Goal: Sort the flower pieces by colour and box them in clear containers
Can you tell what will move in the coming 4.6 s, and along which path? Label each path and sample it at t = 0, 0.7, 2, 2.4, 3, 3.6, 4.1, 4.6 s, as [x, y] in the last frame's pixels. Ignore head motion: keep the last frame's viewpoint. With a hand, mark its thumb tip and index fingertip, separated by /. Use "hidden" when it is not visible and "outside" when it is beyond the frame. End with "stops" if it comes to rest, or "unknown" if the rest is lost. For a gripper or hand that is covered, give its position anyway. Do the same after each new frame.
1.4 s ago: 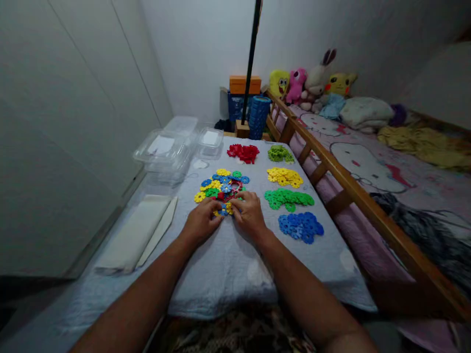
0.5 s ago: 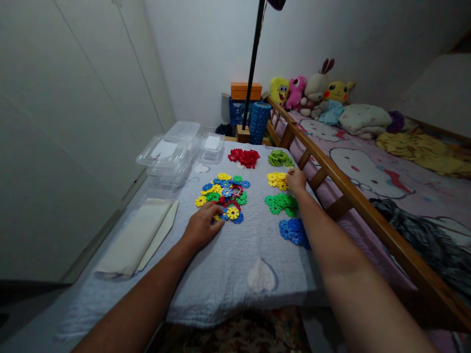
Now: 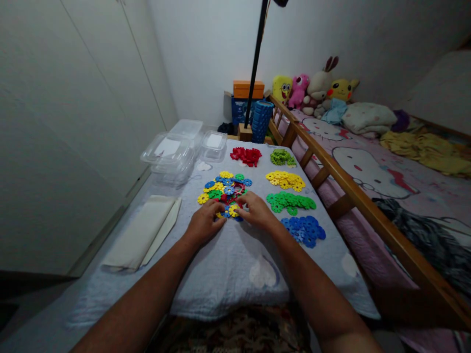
yellow flower piece: [234, 210] [243, 201] [281, 182] hidden hidden hidden hidden hidden
blue flower piece: [238, 217] [238, 217] [238, 217] [239, 213] [277, 208] [301, 222] hidden hidden
right hand: [236, 211]/[235, 206] [247, 199]/[247, 200] [282, 180]/[279, 179] [239, 220]/[238, 211] [279, 208]/[277, 205] [299, 222]/[295, 219] [230, 215]/[228, 205] [238, 212]/[236, 213]

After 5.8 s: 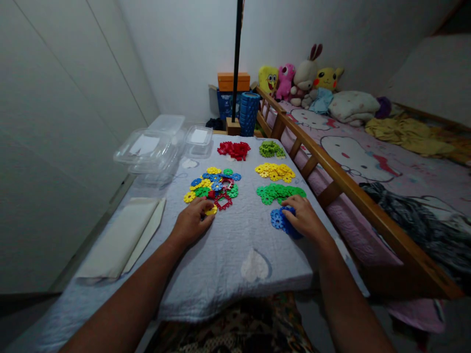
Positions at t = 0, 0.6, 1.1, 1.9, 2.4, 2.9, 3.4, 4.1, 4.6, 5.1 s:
red square frame piece: [223, 202] [223, 202] [223, 202] [223, 202] [220, 203] [222, 204] [246, 178] [243, 152] [239, 148] hidden
left hand: [213, 214]/[214, 209] [213, 214]/[214, 209] [212, 214]/[214, 209] [212, 214]/[214, 210] [212, 214]/[213, 209] [210, 214]/[211, 209] [214, 217]/[204, 193] [203, 181]/[203, 179] stops
right hand: [284, 210]/[280, 207] [284, 202]/[283, 204] [282, 203]/[287, 197] [269, 193]/[269, 188] [227, 211]/[223, 207] [225, 210]/[221, 209] [251, 171]/[250, 178] [244, 149]/[243, 150] [240, 147]/[239, 146] [234, 151]/[230, 147]

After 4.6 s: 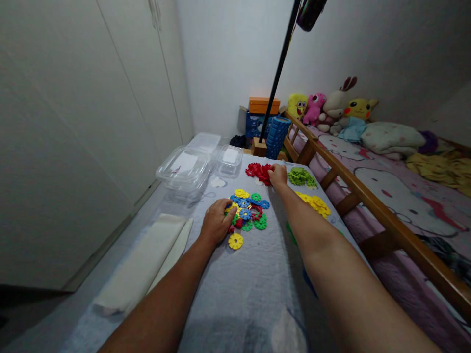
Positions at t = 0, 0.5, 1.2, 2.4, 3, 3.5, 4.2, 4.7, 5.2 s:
red square frame piece: [255, 212] [255, 212] [255, 212] [255, 212] [255, 212] [259, 208] [262, 198] [277, 171] hidden
small red piece: hidden hidden [259, 206] [272, 177] hidden hidden hidden hidden hidden
left hand: [234, 207]/[234, 204] [231, 204]/[233, 202] [233, 207]/[235, 203] [237, 212]/[239, 207] [235, 212]/[236, 206] [229, 209]/[233, 205] [238, 216]/[236, 208] [240, 234]/[234, 209] [234, 241]/[235, 210]
right hand: [271, 171]/[268, 170] [265, 176]/[261, 171] [256, 213]/[256, 207] [269, 171]/[274, 169] [270, 182]/[271, 180] [254, 216]/[255, 212] [269, 203]/[265, 203] [275, 174]/[272, 171] [271, 178]/[268, 172]

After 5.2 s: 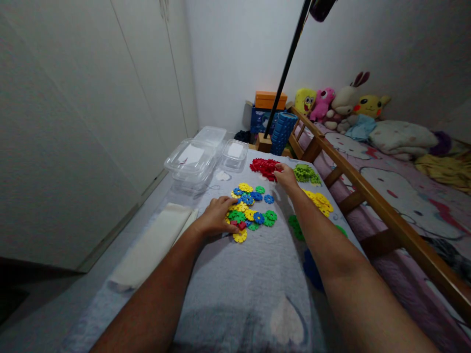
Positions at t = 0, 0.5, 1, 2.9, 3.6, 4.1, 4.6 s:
small red connector piece: hidden hidden hidden [241, 216] [243, 214] [269, 184] [264, 177]
left hand: [237, 232]/[239, 203] [244, 216]/[242, 201] [237, 204]/[237, 201] [232, 204]/[235, 203] [232, 205]/[236, 203] [239, 208]/[242, 202] [251, 233]/[255, 215]
right hand: [275, 173]/[272, 167] [250, 226]/[248, 218] [248, 230]/[243, 224] [262, 177]/[262, 175] [243, 219]/[242, 216] [267, 187]/[267, 185] [262, 180]/[261, 176]

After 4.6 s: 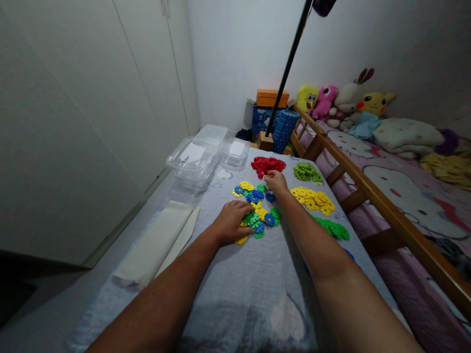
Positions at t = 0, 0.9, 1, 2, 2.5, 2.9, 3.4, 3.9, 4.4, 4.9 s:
blue flower piece: [269, 220] [269, 220] [269, 220] [269, 220] [269, 220] [275, 222] [274, 224] [302, 230] [341, 256] hidden
left hand: [253, 231]/[256, 214] [242, 207]/[239, 195] [242, 207]/[239, 196] [244, 203]/[245, 199] [249, 211]/[248, 201] [230, 200]/[227, 208] [232, 201]/[227, 209] stops
right hand: [264, 179]/[262, 174] [249, 183]/[247, 177] [252, 181]/[251, 176] [260, 198]/[251, 196] [265, 205]/[257, 199] [275, 229]/[273, 218] [274, 229]/[273, 228] [308, 230]/[305, 225] [349, 260]/[346, 259] [297, 228]/[290, 222]

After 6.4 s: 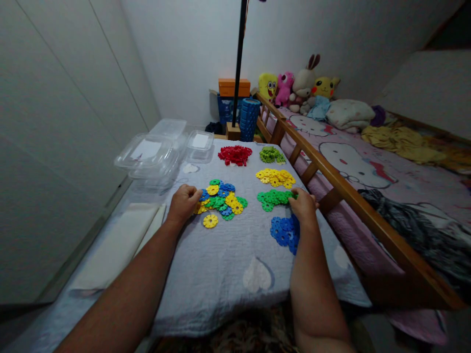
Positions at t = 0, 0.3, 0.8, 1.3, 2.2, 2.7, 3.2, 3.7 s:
green flower piece: [242, 202] [242, 202] [244, 201] [269, 195] hidden hidden hidden hidden
green flower piece: hidden hidden hidden [240, 202] [240, 202] [241, 201] [262, 195] [270, 195]
right hand: [292, 200]/[291, 192] [284, 191]/[280, 184] [245, 208]/[239, 197] [270, 197]/[268, 186] [261, 198]/[257, 190] [244, 206]/[234, 197] [266, 196]/[263, 188] [270, 197]/[267, 191]

